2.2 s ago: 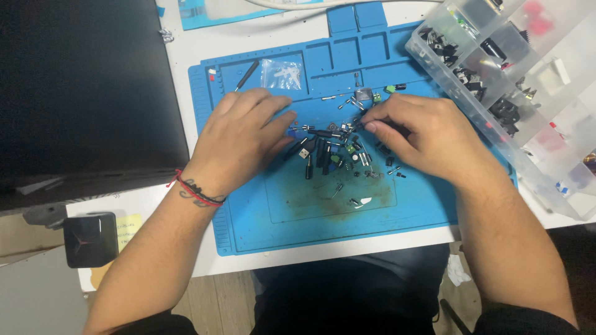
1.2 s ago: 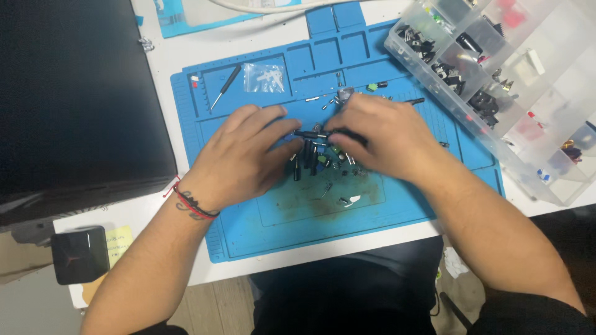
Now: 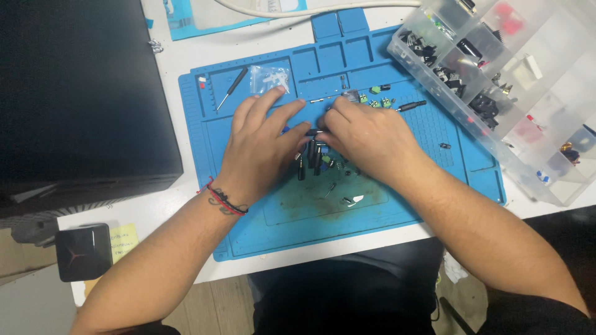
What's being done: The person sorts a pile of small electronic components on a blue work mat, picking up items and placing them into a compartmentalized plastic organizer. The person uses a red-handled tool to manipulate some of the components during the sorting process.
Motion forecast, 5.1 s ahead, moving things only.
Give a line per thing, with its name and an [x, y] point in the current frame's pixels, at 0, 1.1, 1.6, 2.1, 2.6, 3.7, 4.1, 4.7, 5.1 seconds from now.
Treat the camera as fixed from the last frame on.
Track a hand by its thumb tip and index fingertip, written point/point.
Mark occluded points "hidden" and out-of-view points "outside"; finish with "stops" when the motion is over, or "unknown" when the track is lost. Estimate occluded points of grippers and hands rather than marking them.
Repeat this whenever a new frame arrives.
black audio plug with metal tip: [314, 132] [316, 137] [318, 139] [336, 112] [397, 59] hidden hidden hidden hidden
left hand: [305, 133]/[304, 129] [308, 145]/[308, 146] [308, 152]/[310, 146] [304, 138]/[302, 126] [305, 149]/[302, 148] stops
right hand: [319, 133]/[333, 125] [326, 132]/[329, 137] [326, 133]/[329, 141] [351, 110]/[347, 104] [416, 64]/[414, 59] outside [401, 87]/[399, 84] [410, 114]/[410, 108] [403, 101]/[410, 96]

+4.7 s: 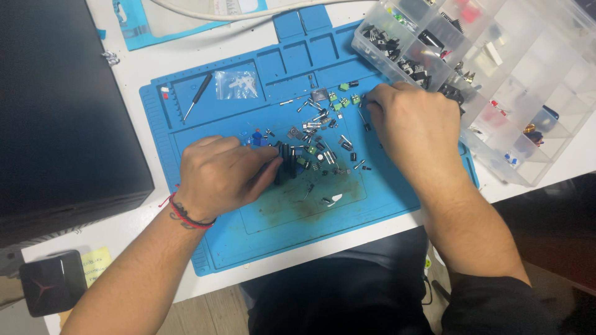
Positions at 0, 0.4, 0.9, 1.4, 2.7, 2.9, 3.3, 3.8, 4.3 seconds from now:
black audio plug with metal tip: hidden hidden [301, 147] [292, 145] [288, 151] [289, 152] [294, 140] hidden hidden
left hand: [275, 156]/[272, 154] [275, 158]/[273, 155] [280, 152]/[280, 137] [277, 151]/[275, 147] [270, 152]/[263, 160] [269, 154]/[264, 159] [277, 159]/[272, 145] [274, 165]/[270, 157] [276, 166]/[272, 161]
right hand: [381, 109]/[380, 103] [372, 97]/[379, 91] [314, 147]/[313, 147] [306, 143]/[305, 138] [298, 154]/[299, 154] [298, 155]/[299, 154] [311, 135]/[308, 136] [538, 15]/[536, 22] [560, 22]/[584, 26]

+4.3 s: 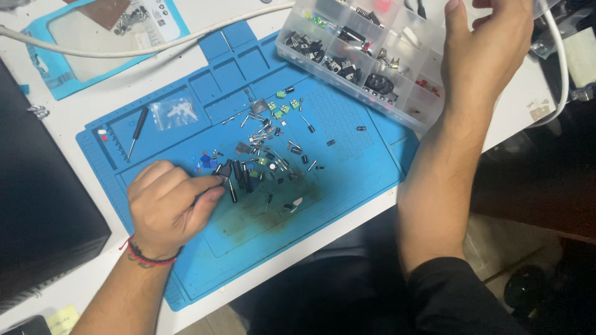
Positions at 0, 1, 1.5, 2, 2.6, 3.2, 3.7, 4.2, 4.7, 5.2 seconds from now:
bunch of black barrel connectors: [242, 175] [242, 175] [242, 175] [238, 179] [221, 181] [216, 178] [212, 178] [219, 180] stops
left hand: [221, 188]/[219, 183] [246, 213]/[200, 196] [242, 195]/[205, 194] [245, 188]/[206, 198] [232, 183]/[224, 180] [234, 183]/[227, 165] [225, 177]/[222, 163] stops
right hand: [456, 2]/[475, 2] [256, 194]/[240, 167] [254, 194]/[231, 164] [249, 194]/[225, 164] [242, 188]/[236, 161] [234, 192]/[229, 160] [234, 157]/[233, 158] [236, 161]/[244, 158] [236, 163]/[237, 158] [233, 162]/[233, 158]

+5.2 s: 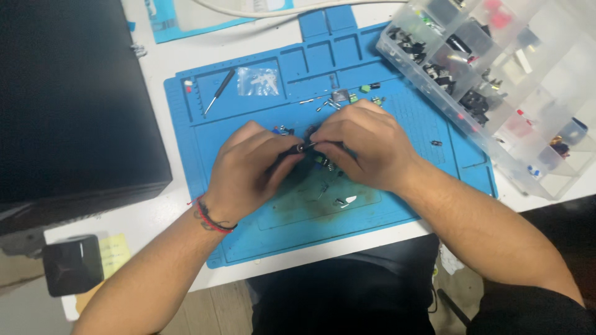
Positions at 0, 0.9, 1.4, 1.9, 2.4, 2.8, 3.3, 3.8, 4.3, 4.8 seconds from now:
black connector plug: [309, 145] hidden hidden [518, 60] hidden hidden hidden hidden hidden [551, 31]
right hand: [313, 144]/[313, 139] outside outside [567, 40]/[564, 36] [537, 51]/[538, 54] [516, 51]/[509, 75] [510, 44]/[517, 89] [515, 47]/[524, 68] [520, 70]/[523, 73] [585, 26]/outside

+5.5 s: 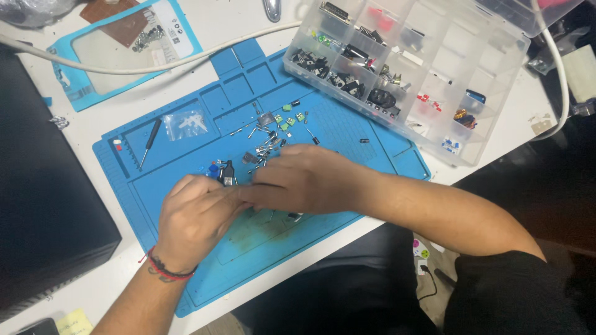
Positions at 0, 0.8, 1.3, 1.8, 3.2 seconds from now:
short black adapter plug: hidden [259, 136] [262, 130] [247, 158] [442, 13]
left hand: [248, 196]/[246, 194] [254, 181]/[233, 157] [236, 185]/[237, 173] [245, 184]/[233, 159] [247, 186]/[247, 175]
right hand: [255, 200]/[247, 191] [268, 144]/[272, 139] [274, 139]/[253, 125] [262, 161]/[257, 155] [462, 17]/[459, 15]

